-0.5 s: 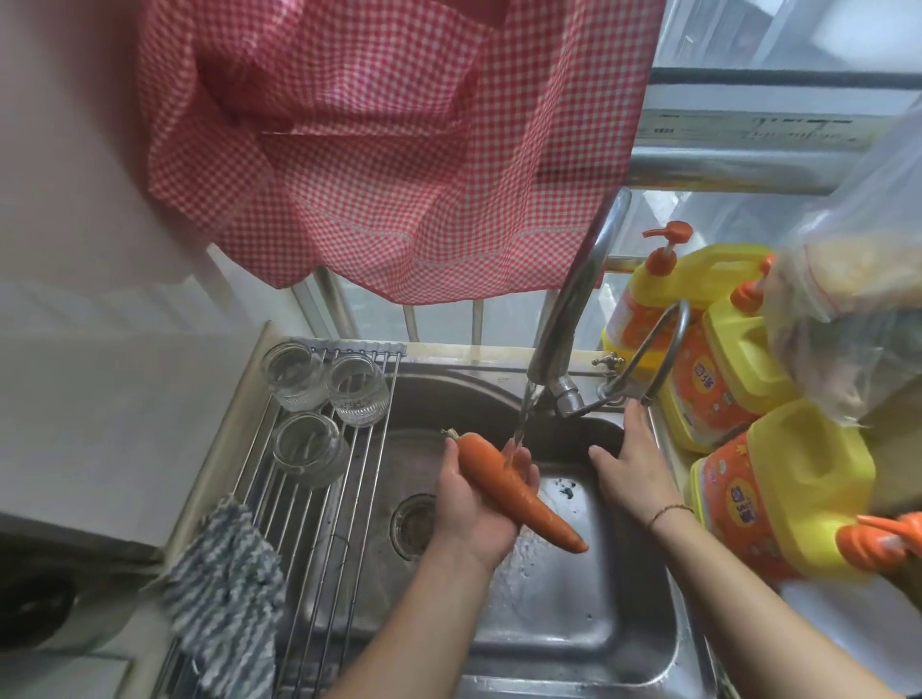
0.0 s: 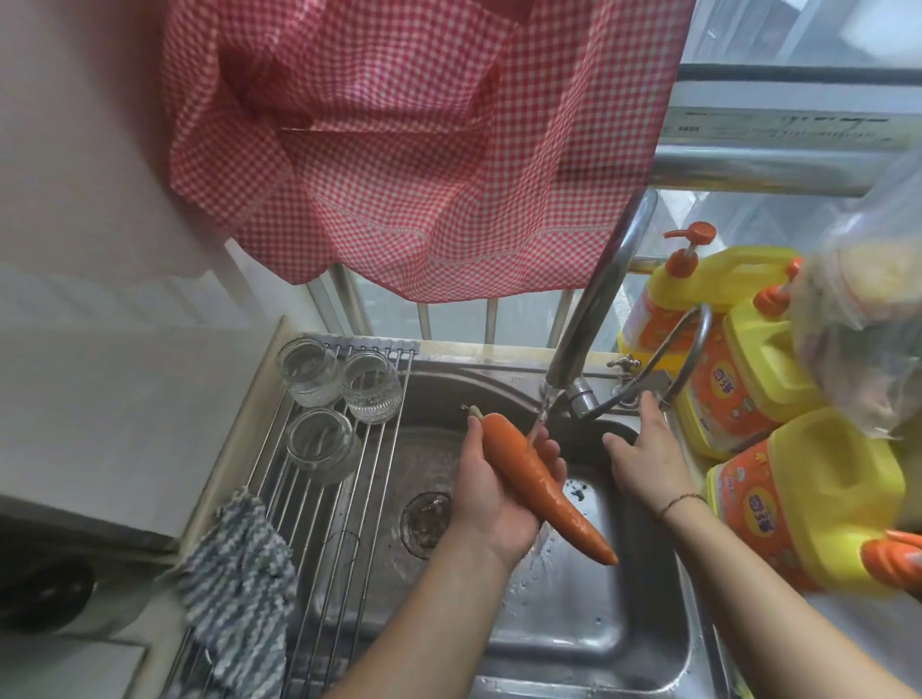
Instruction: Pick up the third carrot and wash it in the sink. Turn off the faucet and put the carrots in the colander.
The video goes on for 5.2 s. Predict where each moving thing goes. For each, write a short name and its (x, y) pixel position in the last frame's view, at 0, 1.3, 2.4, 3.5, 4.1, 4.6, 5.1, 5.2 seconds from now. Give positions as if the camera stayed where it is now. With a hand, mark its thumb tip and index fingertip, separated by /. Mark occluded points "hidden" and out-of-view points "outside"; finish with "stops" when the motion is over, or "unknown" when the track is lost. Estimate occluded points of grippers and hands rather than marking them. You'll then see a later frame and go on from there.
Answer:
single orange carrot: (540, 487) (494, 476) (517, 471) (547, 545) outside outside outside outside
left hand: (482, 410)/(540, 429) (420, 401)/(463, 404) (477, 444)/(489, 427) (549, 488)/(542, 465) outside outside outside outside
right hand: (609, 432)/(642, 389) (532, 544)/(533, 494) (586, 499)/(592, 562) (649, 538)/(644, 495) outside outside outside outside

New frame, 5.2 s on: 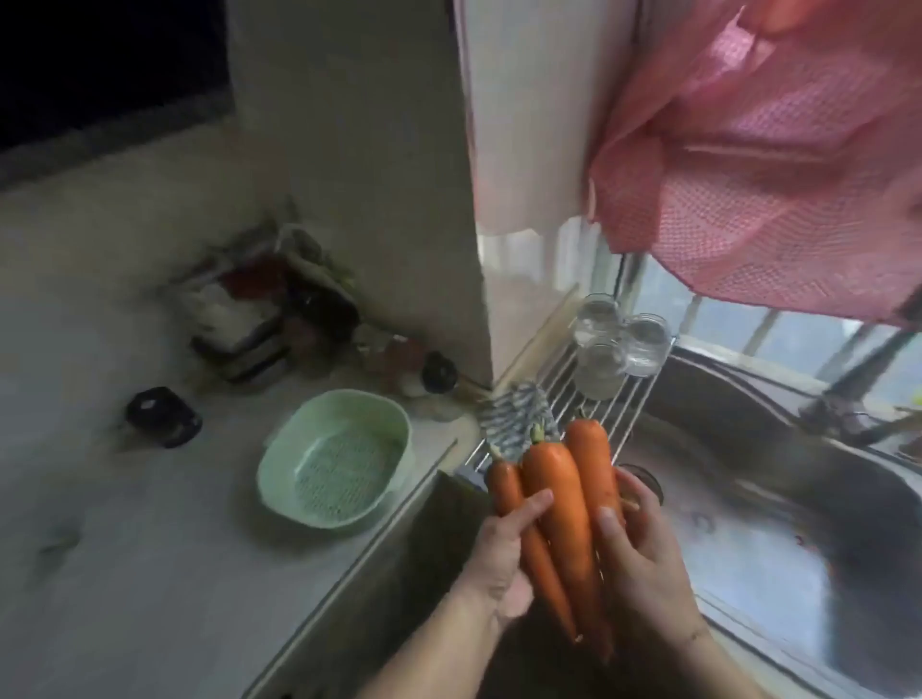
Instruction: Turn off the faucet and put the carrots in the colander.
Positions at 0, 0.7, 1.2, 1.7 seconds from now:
single orange carrot: (532, 548) (284, 481) (300, 466) (277, 464)
pair of orange carrots: (583, 530) (295, 434) (305, 420) (292, 414)
left hand: (568, 504)/(567, 499) (291, 425)/(305, 441) (301, 414)/(291, 437) (277, 452)/(245, 446)
right hand: (594, 503)/(601, 471) (330, 421)/(342, 417) (315, 447)/(321, 425) (289, 460)/(300, 459)

